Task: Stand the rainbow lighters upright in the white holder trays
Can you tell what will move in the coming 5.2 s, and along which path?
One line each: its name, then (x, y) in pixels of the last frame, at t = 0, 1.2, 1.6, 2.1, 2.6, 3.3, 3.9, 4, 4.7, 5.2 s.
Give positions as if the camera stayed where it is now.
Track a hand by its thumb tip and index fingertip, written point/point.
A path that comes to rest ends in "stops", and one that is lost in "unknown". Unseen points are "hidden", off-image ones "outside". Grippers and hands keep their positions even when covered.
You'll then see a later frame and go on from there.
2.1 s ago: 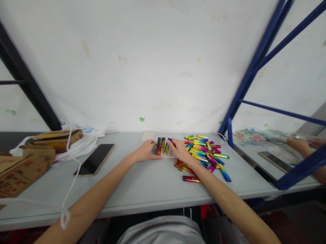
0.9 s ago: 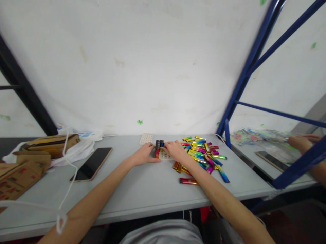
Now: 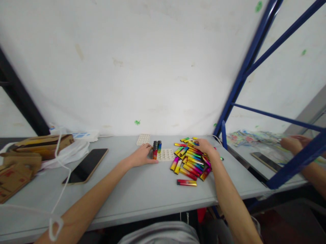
blue and gold lighter: (196, 143) (173, 142) (173, 147) (167, 146) (161, 151) stops
red and gold lighter: hidden hidden hidden hidden hidden hidden (181, 145) (181, 145) (178, 141) (173, 145)
right hand: (195, 147)/(193, 145) (171, 139)/(171, 144) (170, 141)/(173, 151) (164, 145)/(165, 147) (162, 147)/(165, 152) (181, 141)/(180, 142) (179, 145)/(181, 146) (180, 144)/(182, 145) (175, 136)/(177, 142) (167, 142)/(173, 150)

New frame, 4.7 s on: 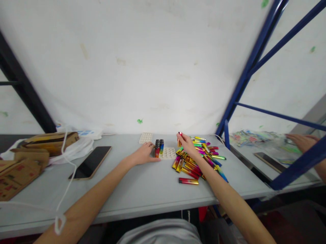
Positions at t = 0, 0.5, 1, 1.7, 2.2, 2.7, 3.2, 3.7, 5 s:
red and gold lighter: (180, 140) (175, 143) (174, 144) (163, 152) stops
magenta and gold lighter: (176, 163) (176, 163) (176, 163) (176, 163) (176, 163) (176, 163) (176, 162) (173, 159) (173, 147)
right hand: (177, 134)/(178, 140) (168, 140)/(175, 148) (168, 142)/(173, 149) (163, 148)/(167, 152) (161, 151)/(164, 152) (170, 143)/(172, 147) (181, 160)/(178, 158) (178, 159)/(178, 156) (167, 147)/(173, 152)

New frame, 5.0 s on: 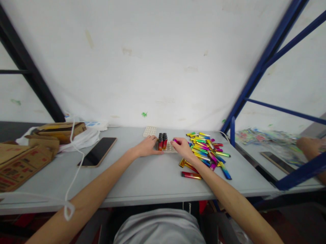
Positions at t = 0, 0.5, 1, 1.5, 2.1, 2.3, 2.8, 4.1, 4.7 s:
magenta and gold lighter: (177, 142) (176, 141) (169, 146) (165, 147) (165, 145) (165, 145) hidden (164, 149) (165, 149)
silver and gold lighter: (183, 162) (183, 162) (183, 162) (183, 162) (183, 160) (180, 157) (181, 141) (178, 137) (173, 142)
right hand: (171, 141)/(177, 147) (169, 138)/(175, 145) (167, 142)/(173, 149) (162, 147)/(167, 150) (185, 159)/(182, 155) (184, 158)/(184, 156) (182, 136)/(182, 136) (174, 136)/(175, 142) (171, 141)/(173, 144)

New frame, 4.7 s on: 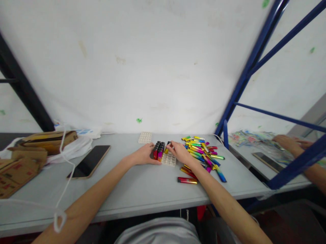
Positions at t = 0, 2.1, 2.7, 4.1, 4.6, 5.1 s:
green and gold lighter: hidden (183, 133) (182, 137) (167, 151) stops
right hand: (166, 147)/(169, 149) (179, 130)/(182, 134) (177, 134)/(180, 142) (165, 148)/(172, 154) (167, 148)/(173, 153) (177, 151)/(177, 144)

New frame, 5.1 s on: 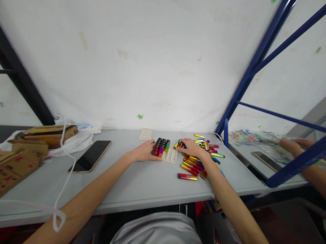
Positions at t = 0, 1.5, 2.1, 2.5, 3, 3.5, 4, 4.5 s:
green and gold lighter: (178, 144) (178, 142) (179, 142) (178, 142) (171, 150) (167, 150) stops
right hand: (177, 148)/(178, 141) (173, 139)/(172, 138) (172, 139)/(177, 148) (172, 139)/(175, 147) (169, 144)/(175, 150) (166, 147)/(172, 153) (179, 138)/(179, 142) (190, 140)/(186, 136)

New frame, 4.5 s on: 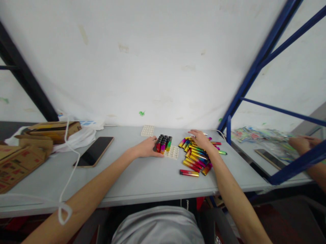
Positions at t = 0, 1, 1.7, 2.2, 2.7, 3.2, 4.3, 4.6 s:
silver and gold lighter: hidden (183, 135) (180, 137) (179, 138) (173, 145) (168, 149) stops
right hand: (192, 137)/(187, 133) (178, 135)/(179, 135) (176, 133)/(180, 142) (174, 136)/(180, 143) (171, 139)/(178, 146) (167, 148)/(174, 152) (197, 140)/(196, 139) (197, 139)/(196, 139)

